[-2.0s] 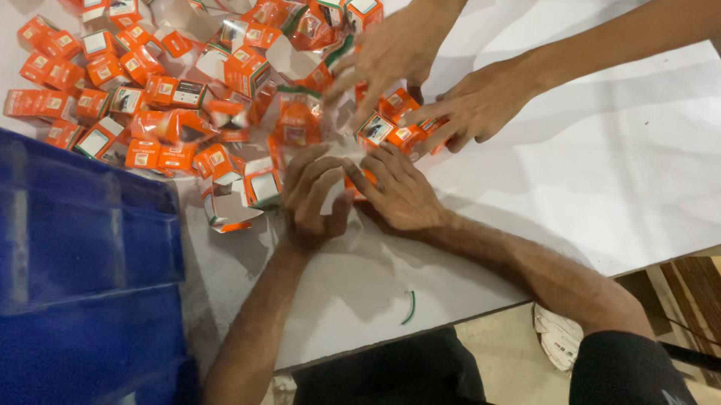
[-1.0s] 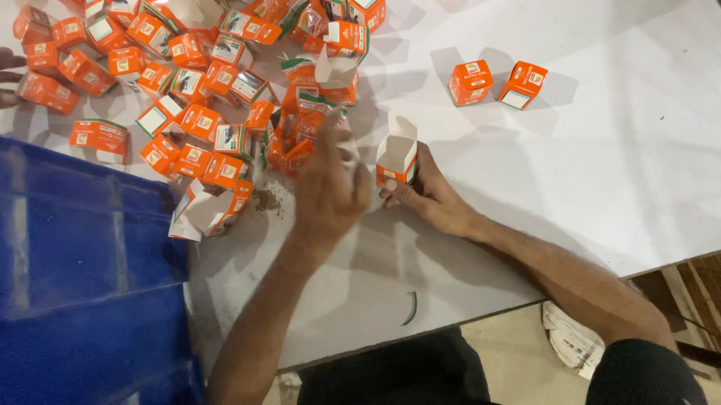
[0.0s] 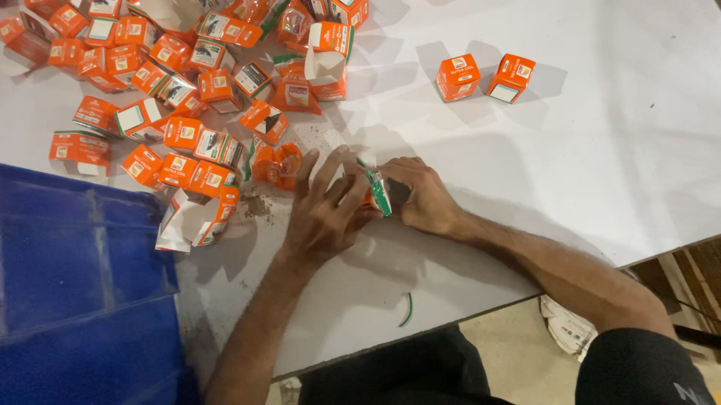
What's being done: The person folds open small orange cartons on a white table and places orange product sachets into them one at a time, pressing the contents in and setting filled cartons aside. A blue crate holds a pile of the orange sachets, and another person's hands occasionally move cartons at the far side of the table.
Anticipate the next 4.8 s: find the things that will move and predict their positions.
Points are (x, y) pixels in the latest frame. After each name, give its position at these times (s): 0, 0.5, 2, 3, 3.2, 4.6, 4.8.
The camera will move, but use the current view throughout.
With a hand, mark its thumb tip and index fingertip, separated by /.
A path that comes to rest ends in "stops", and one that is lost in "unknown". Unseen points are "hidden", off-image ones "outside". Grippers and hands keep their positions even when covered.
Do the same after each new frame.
small orange carton: (381, 194) (369, 191) (379, 196) (409, 134) (504, 10) stops
small orange carton: (326, 75) (326, 75) (326, 75) (326, 75) (328, 75) (380, 183) (385, 185)
orange and green sachet: (373, 189) (358, 183) hidden hidden hidden hidden hidden
orange and green sachet: (275, 165) (275, 165) (275, 165) (275, 165) (275, 165) (370, 177) (373, 180)
left hand: (379, 204)/(365, 181) (359, 188)/(330, 157) (368, 204)/(360, 198) (357, 163)/(350, 137) (338, 109)/(343, 67) (372, 188)/(369, 168) (368, 179)/(362, 172)
right hand: (382, 209)/(372, 174) (377, 213)/(376, 172) (373, 207)/(389, 176) (398, 162)/(409, 115) (399, 155)/(420, 90) (378, 206)/(378, 164) (375, 209)/(377, 165)

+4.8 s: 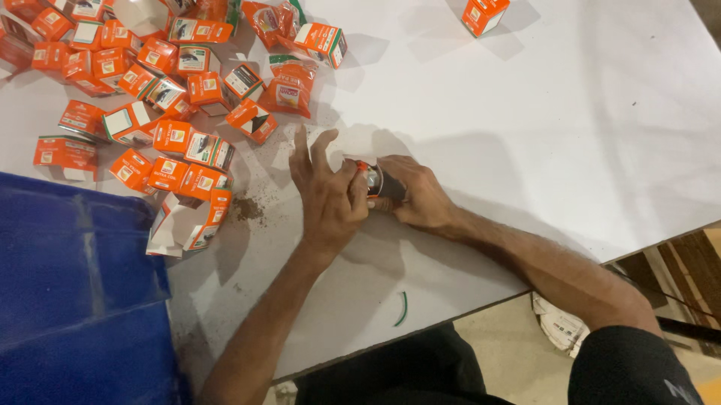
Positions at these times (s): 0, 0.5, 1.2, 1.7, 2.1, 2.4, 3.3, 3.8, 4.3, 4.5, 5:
small orange carton: (377, 183) (357, 182) (366, 184) (372, 183) (411, 111) (475, 31) stops
small orange carton: (320, 43) (320, 43) (320, 43) (320, 43) (320, 43) (337, 42) (380, 173) (383, 175) (382, 173) (379, 170) (366, 171)
orange and green sachet: (290, 85) (290, 85) (290, 85) (290, 85) (290, 85) (290, 85) (331, 146) (368, 168) (373, 168) (365, 167) (359, 168)
left hand: (360, 179)/(354, 171) (355, 167)/(353, 167) (364, 194)/(363, 176) (364, 201)/(360, 193) (348, 148)/(340, 131) (359, 55)/(332, 6) (339, 169)/(326, 168) (374, 176)/(364, 157) (368, 163)/(362, 150) (371, 181)/(365, 165) (359, 171)/(346, 143)
right hand: (368, 208)/(369, 164) (368, 205)/(367, 163) (370, 203)/(379, 177) (371, 201)/(382, 168) (398, 158)/(409, 104) (389, 150)/(403, 97) (377, 190)/(373, 160) (383, 186)/(375, 161) (374, 190)/(374, 158) (375, 191)/(372, 158) (372, 190)/(374, 152)

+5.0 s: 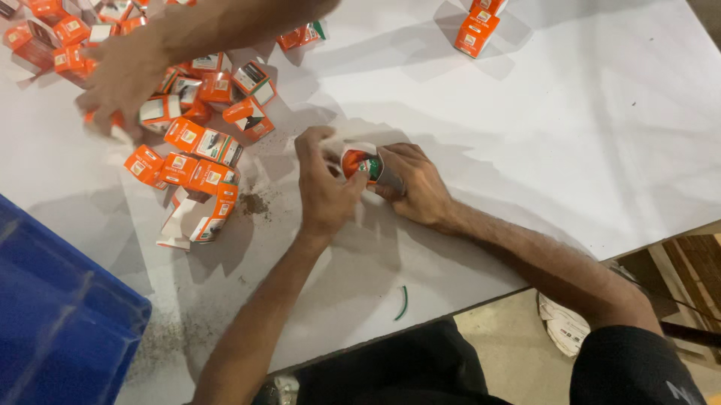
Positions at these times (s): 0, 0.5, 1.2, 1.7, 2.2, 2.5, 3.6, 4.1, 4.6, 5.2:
small orange carton: (367, 168) (359, 161) (366, 171) (370, 169) (431, 41) (431, 41) hidden hidden hidden hidden
small orange carton: (199, 217) (199, 217) (199, 217) (199, 217) (189, 214) (184, 212) (142, 195) stops
bunch of orange cartons: (185, 161) (185, 161) (185, 161) (185, 161) (191, 161) (158, 161) (468, 81) (470, 69) (459, 45) (459, 45)
left hand: (362, 169)/(349, 142) (361, 167)/(354, 161) (355, 180)/(367, 161) (369, 194)/(362, 181) (241, 179)/(177, 148) (197, 202)/(133, 192) (245, 24)/(192, 0) (421, 87)/(388, 55) outside (298, 55)/(279, 11)
right hand: (374, 188)/(377, 151) (382, 189)/(368, 147) (373, 188)/(382, 157) (375, 187)/(380, 149) (345, 150)/(338, 91) (167, 170)/(132, 129) (366, 184)/(348, 123) (424, 170)/(427, 108) (389, 180)/(380, 137) (346, 198)/(327, 150)

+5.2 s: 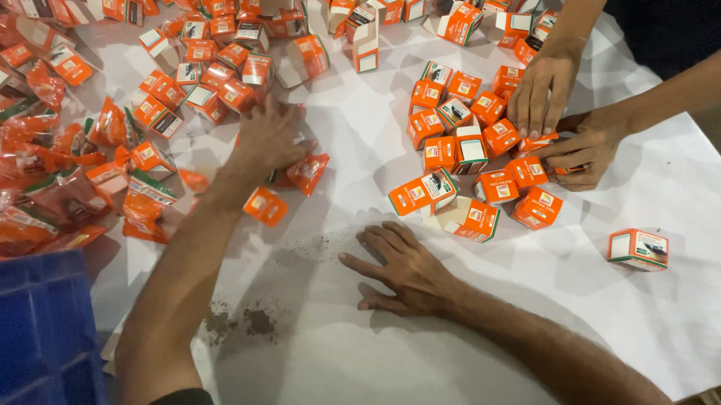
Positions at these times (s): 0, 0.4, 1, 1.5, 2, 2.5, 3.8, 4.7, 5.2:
small orange carton: hidden hidden hidden (259, 208) (259, 208) (246, 179) (359, 355) (344, 339) (333, 343)
orange and green sachet: (304, 172) (304, 172) (304, 172) (304, 172) (288, 233) (308, 317) (342, 355) (343, 329) hidden
left hand: (316, 144)/(300, 102) outside (361, 110)/(347, 66) (341, 248)/(333, 211) (297, 233)/(282, 218) (313, 321)/(306, 297) (361, 350)/(341, 344) (342, 302)/(343, 298) (342, 310)/(342, 305)
right hand: (360, 307)/(343, 256) (363, 314)/(343, 262) (361, 303)/(341, 258) (361, 284)/(348, 237) (359, 271)/(353, 228) (280, 187)/(230, 172) (360, 342)/(336, 300) (367, 335)/(362, 295) (374, 338)/(353, 313)

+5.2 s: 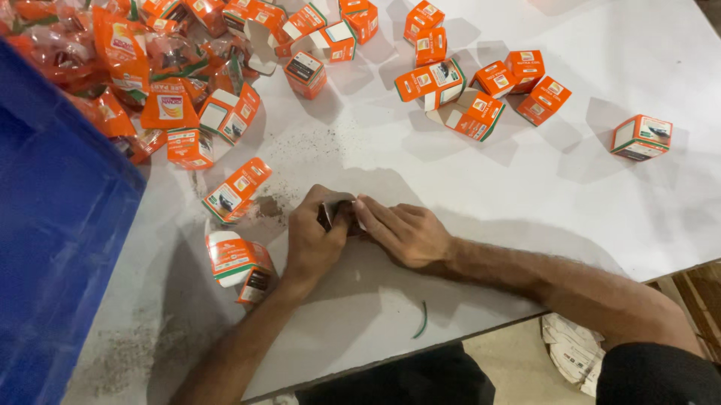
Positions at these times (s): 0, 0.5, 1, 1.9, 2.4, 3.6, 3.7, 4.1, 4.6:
small orange carton: (340, 216) (351, 216) (366, 217) (437, 59) stops
small orange carton: (237, 189) (237, 189) (237, 189) (223, 177) (370, 188) (378, 215) (381, 213) (356, 205) (363, 208)
orange and green sachet: hidden hidden hidden hidden (179, 81) (368, 213) (371, 210) (352, 206) hidden
left hand: (347, 207)/(347, 203) (344, 211)/(344, 207) (353, 238)/(354, 216) (253, 200)/(214, 182) (210, 93)/(173, 77) (360, 219)/(358, 211) (365, 210)/(361, 198) (359, 207)/(351, 200) (359, 210)/(361, 192)
right hand: (378, 236)/(359, 203) (369, 239)/(353, 208) (383, 235)/(384, 208) (376, 196)/(378, 143) (375, 216)/(382, 159) (376, 237)/(370, 193) (377, 238)/(371, 194) (384, 234)/(367, 198) (383, 232)/(380, 217)

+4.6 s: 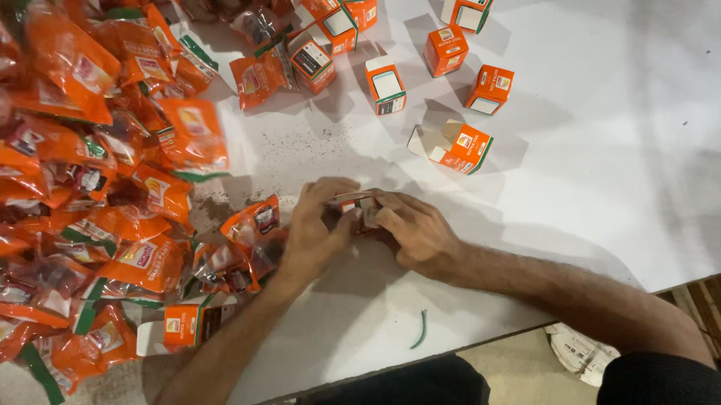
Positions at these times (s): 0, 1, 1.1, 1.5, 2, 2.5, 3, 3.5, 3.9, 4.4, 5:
small orange carton: (360, 213) (396, 215) (458, 198) (574, 123) stops
pile of orange sachets: (107, 186) (107, 186) (107, 186) (107, 186) (93, 140) (150, 122) (217, 129) (144, 146) (169, 128) (175, 114) (131, 130)
left hand: (358, 212)/(360, 193) (363, 249)/(370, 234) (349, 272)/(352, 265) outside outside (80, 1)/outside outside outside outside (149, 12)/(131, 6) (69, 72)/(45, 20)
right hand: (383, 234)/(379, 220) (416, 238)/(401, 198) (464, 223)/(465, 180) (340, 320)/(292, 304) (302, 332)/(246, 296) (298, 332)/(248, 301) (299, 320)/(258, 287) (306, 313)/(255, 277) (305, 328)/(257, 294) (297, 322)/(253, 291) (302, 307)/(260, 265)

